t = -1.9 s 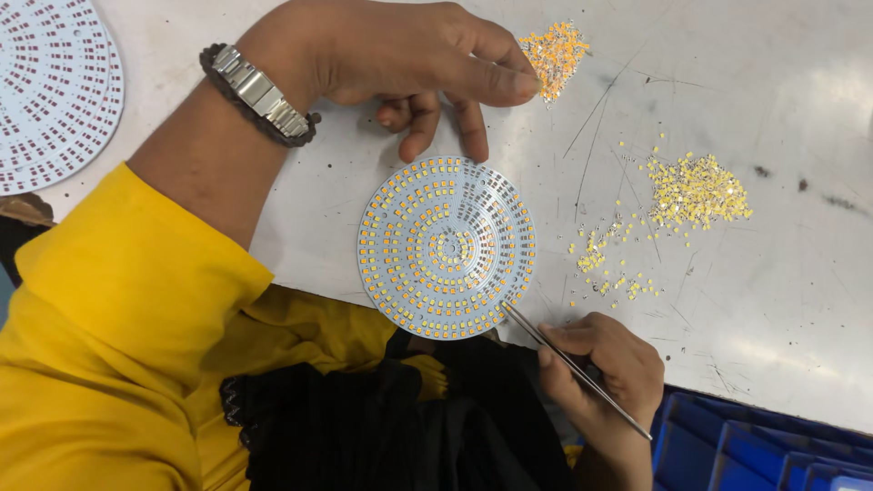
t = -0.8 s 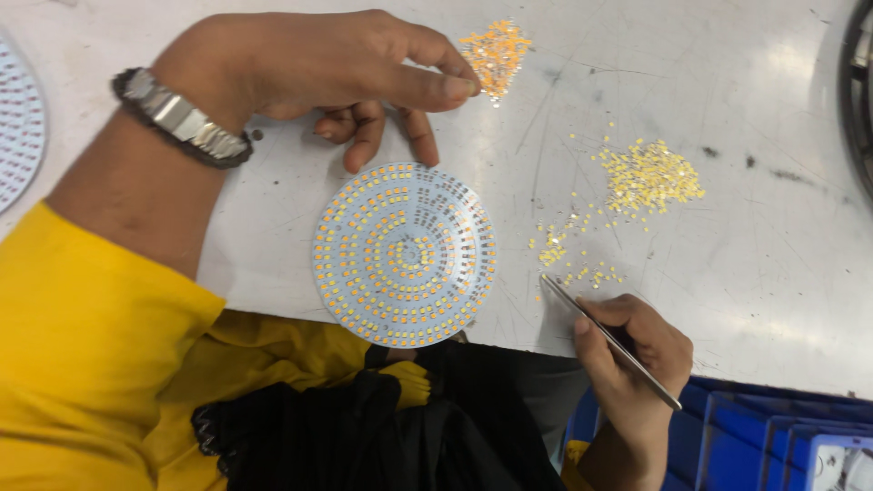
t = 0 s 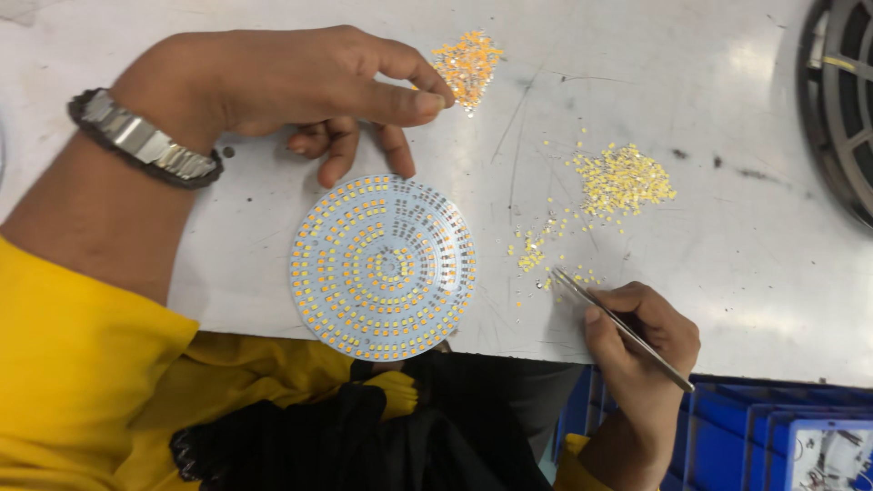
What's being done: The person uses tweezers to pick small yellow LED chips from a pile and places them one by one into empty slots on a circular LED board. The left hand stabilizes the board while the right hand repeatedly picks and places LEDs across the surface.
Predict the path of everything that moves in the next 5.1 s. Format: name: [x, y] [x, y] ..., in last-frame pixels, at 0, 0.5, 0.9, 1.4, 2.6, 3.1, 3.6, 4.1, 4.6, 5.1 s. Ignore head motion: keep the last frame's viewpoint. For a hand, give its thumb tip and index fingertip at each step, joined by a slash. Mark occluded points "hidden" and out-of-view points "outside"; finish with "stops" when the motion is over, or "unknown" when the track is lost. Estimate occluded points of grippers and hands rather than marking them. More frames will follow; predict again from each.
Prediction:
metal tweezers: [623, 330] [609, 332] [552, 342] [524, 344] [579, 316] [581, 314] [579, 316] [582, 310] [597, 309] [580, 301]
round LED board with yellow and orange chips: [383, 267] [378, 271] [389, 264] [396, 258] [394, 278] [393, 278] [393, 279] [393, 278] [406, 275] [400, 275]
left hand: [430, 111]/[439, 108] [423, 118]/[431, 113] [437, 107]/[440, 105] [440, 102]/[441, 92] [457, 150]/[465, 139] [458, 149]/[466, 140] [452, 152]/[465, 139] [450, 151]/[468, 138] [468, 146]/[471, 133] [465, 146]/[472, 138]
right hand: [592, 307]/[595, 299] [575, 314]/[585, 302] [516, 330]/[522, 318] [490, 329]/[499, 314] [543, 298]/[552, 287] [545, 295]/[557, 284] [544, 298]/[556, 287] [550, 287]/[556, 280] [561, 284]/[565, 279] [552, 277]/[557, 269]

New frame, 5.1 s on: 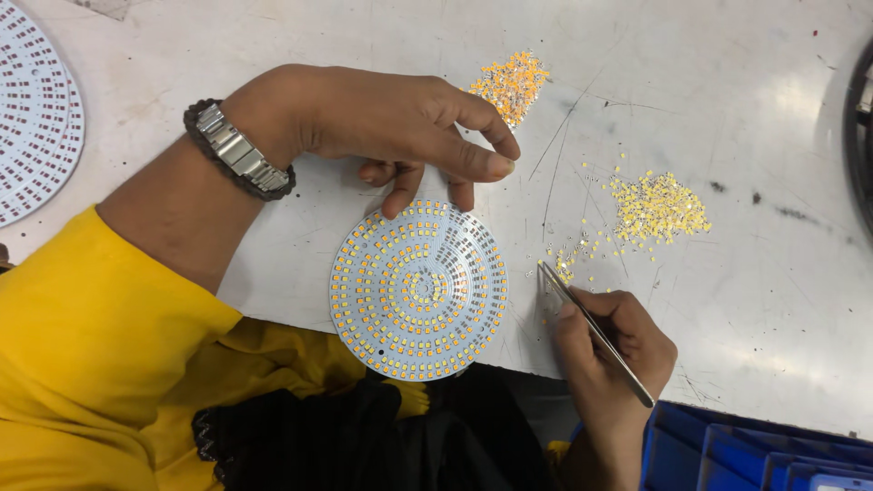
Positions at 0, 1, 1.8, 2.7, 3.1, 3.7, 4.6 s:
metal tweezers: [596, 334] [531, 367] [603, 319] [594, 321] [552, 347] [593, 354] [619, 322]
left hand: [496, 173]/[502, 164] [518, 158]/[515, 154] [494, 171]/[499, 158] [499, 171]/[503, 154] [519, 167]/[514, 159] [506, 168]/[508, 155] [488, 175]/[501, 159]
right hand: [569, 307]/[575, 299] [494, 339]/[511, 331] [575, 295]/[580, 287] [568, 298]/[573, 288] [514, 333]/[521, 317] [542, 323]/[549, 314] [588, 294]/[595, 288]

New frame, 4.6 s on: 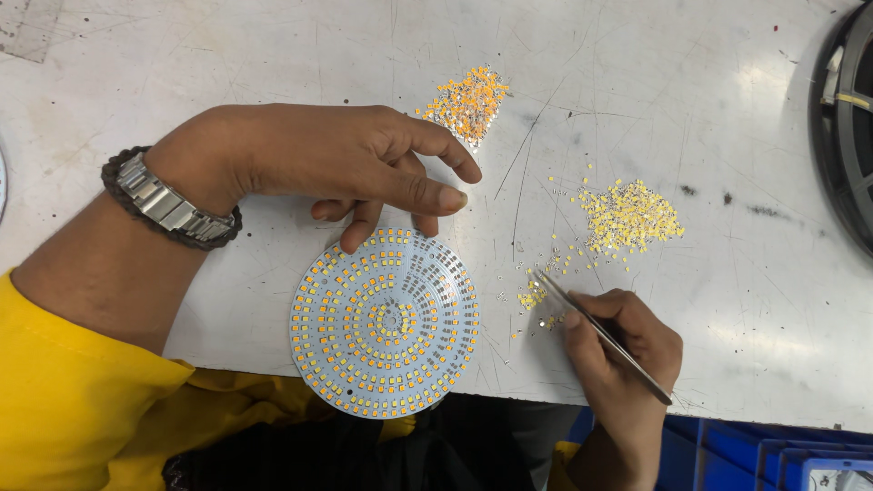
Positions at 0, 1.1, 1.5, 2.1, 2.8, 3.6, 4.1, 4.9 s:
metal tweezers: [603, 337] [590, 348] [591, 345] [594, 343] [585, 353] [536, 364] [747, 334] [793, 327]
round LED board with yellow and orange chips: [385, 323] [386, 323] [387, 322] [387, 322] [394, 322] [400, 315] [374, 329] [368, 330]
left hand: [452, 206]/[470, 181] [453, 206]/[470, 179] [452, 208]/[470, 180] [452, 205]/[470, 178] [471, 202]/[478, 181] [487, 205]/[490, 187] [459, 217]/[467, 189] [465, 223]/[465, 180]
right hand: [570, 310]/[576, 303] [549, 327]/[559, 313] [553, 321]/[561, 310] [560, 318]/[567, 307] [549, 329]/[556, 321] [493, 362]/[500, 339] [766, 332]/[740, 317] [819, 342]/[783, 339]

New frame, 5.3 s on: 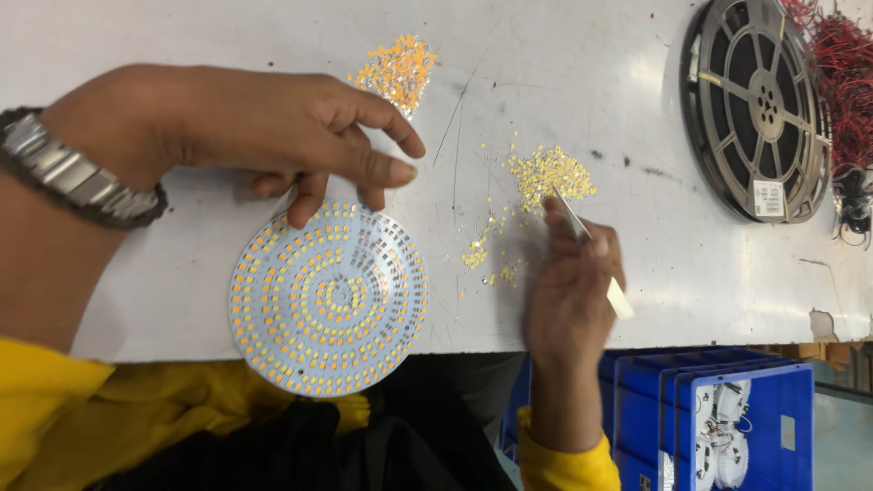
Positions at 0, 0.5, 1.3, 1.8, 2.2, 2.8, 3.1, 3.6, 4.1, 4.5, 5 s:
metal tweezers: [592, 251] [548, 372] [538, 338] [549, 243] [546, 198] [575, 247] [492, 371] [505, 284] [511, 237] [550, 160] [548, 335]
pile of yellow LED chips: [548, 177] [548, 177] [548, 177] [548, 177] [548, 177] [548, 177] [548, 177] [548, 177] [548, 181] [507, 220] [558, 172]
right hand: [601, 253]/[578, 236] [554, 380]/[528, 377] [508, 318]/[512, 309] [519, 223]/[529, 205] [515, 181]/[506, 167] [563, 243]/[535, 223] [445, 416]/[468, 331] [439, 332]/[484, 242] [466, 247]/[490, 195] [503, 166]/[516, 115] [505, 338]/[512, 278]

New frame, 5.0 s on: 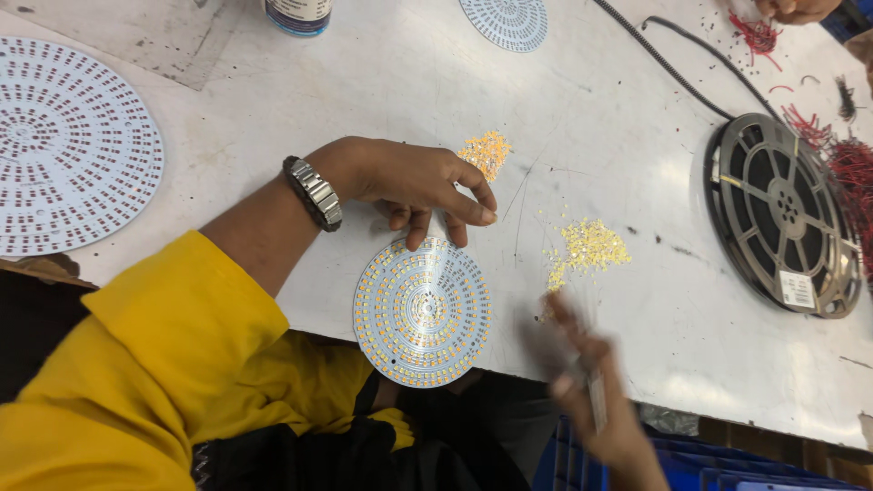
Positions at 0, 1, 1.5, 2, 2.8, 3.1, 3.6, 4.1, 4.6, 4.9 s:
metal tweezers: [589, 375] [536, 353] [714, 269] [660, 302] [654, 318] [643, 311] [669, 308] [631, 324] [607, 382] [597, 373]
round LED board with yellow and orange chips: [421, 311] [414, 316] [412, 316] [418, 316] [424, 314] [396, 306] [431, 278] [449, 286] [455, 284] [456, 284]
left hand: [484, 222]/[482, 211] [465, 227]/[466, 215] [466, 228]/[465, 213] [465, 232]/[472, 219] [280, 343]/[308, 330] [350, 430]/[360, 376] [408, 383]/[412, 364] [541, 170]/[507, 164] [516, 181]/[486, 193] [524, 181]/[492, 185]
right hand: [550, 375]/[559, 322] [510, 367]/[509, 321] [713, 232]/[691, 218] [670, 300]/[651, 271] [686, 318]/[635, 279] [659, 308]/[627, 267] [685, 313]/[671, 267] [624, 310]/[624, 279] [576, 368]/[585, 364] [616, 382]/[599, 367]

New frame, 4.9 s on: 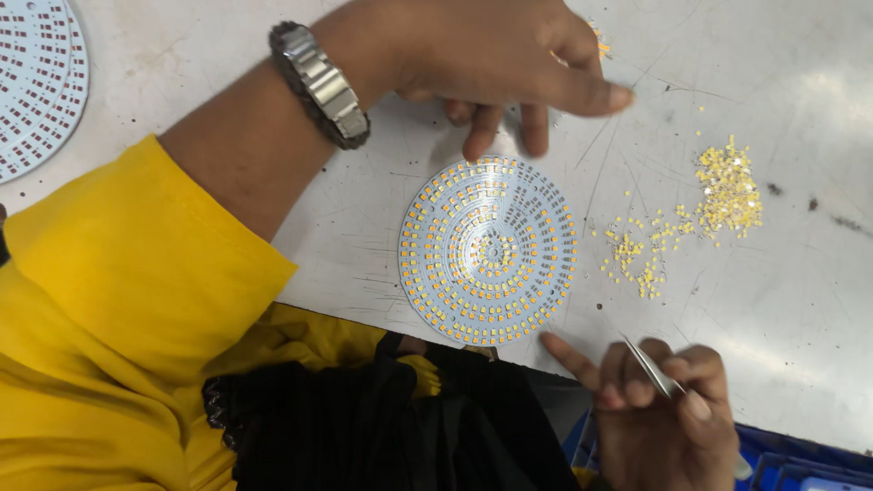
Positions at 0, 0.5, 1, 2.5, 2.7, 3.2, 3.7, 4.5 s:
metal tweezers: [668, 389] [642, 396] [636, 366] [657, 369] [644, 362] [637, 362] [640, 358] [590, 396]
round LED board with yellow and orange chips: [488, 251] [471, 256] [470, 261] [471, 257] [469, 257] [469, 256] [472, 256] [478, 253]
left hand: [615, 106]/[565, 107] [601, 131]/[561, 142] [601, 150]/[565, 150] [577, 146]/[567, 141] [574, 146]/[559, 143] [575, 149]/[562, 141] [578, 151]/[566, 139] [586, 149]/[568, 141]
right hand: [694, 407]/[673, 383] [614, 365]/[619, 351] [618, 331]/[627, 324] [634, 335]/[639, 325] [623, 331]/[630, 320] [612, 332]/[623, 321] [614, 328]/[625, 316] [555, 361]/[576, 361]

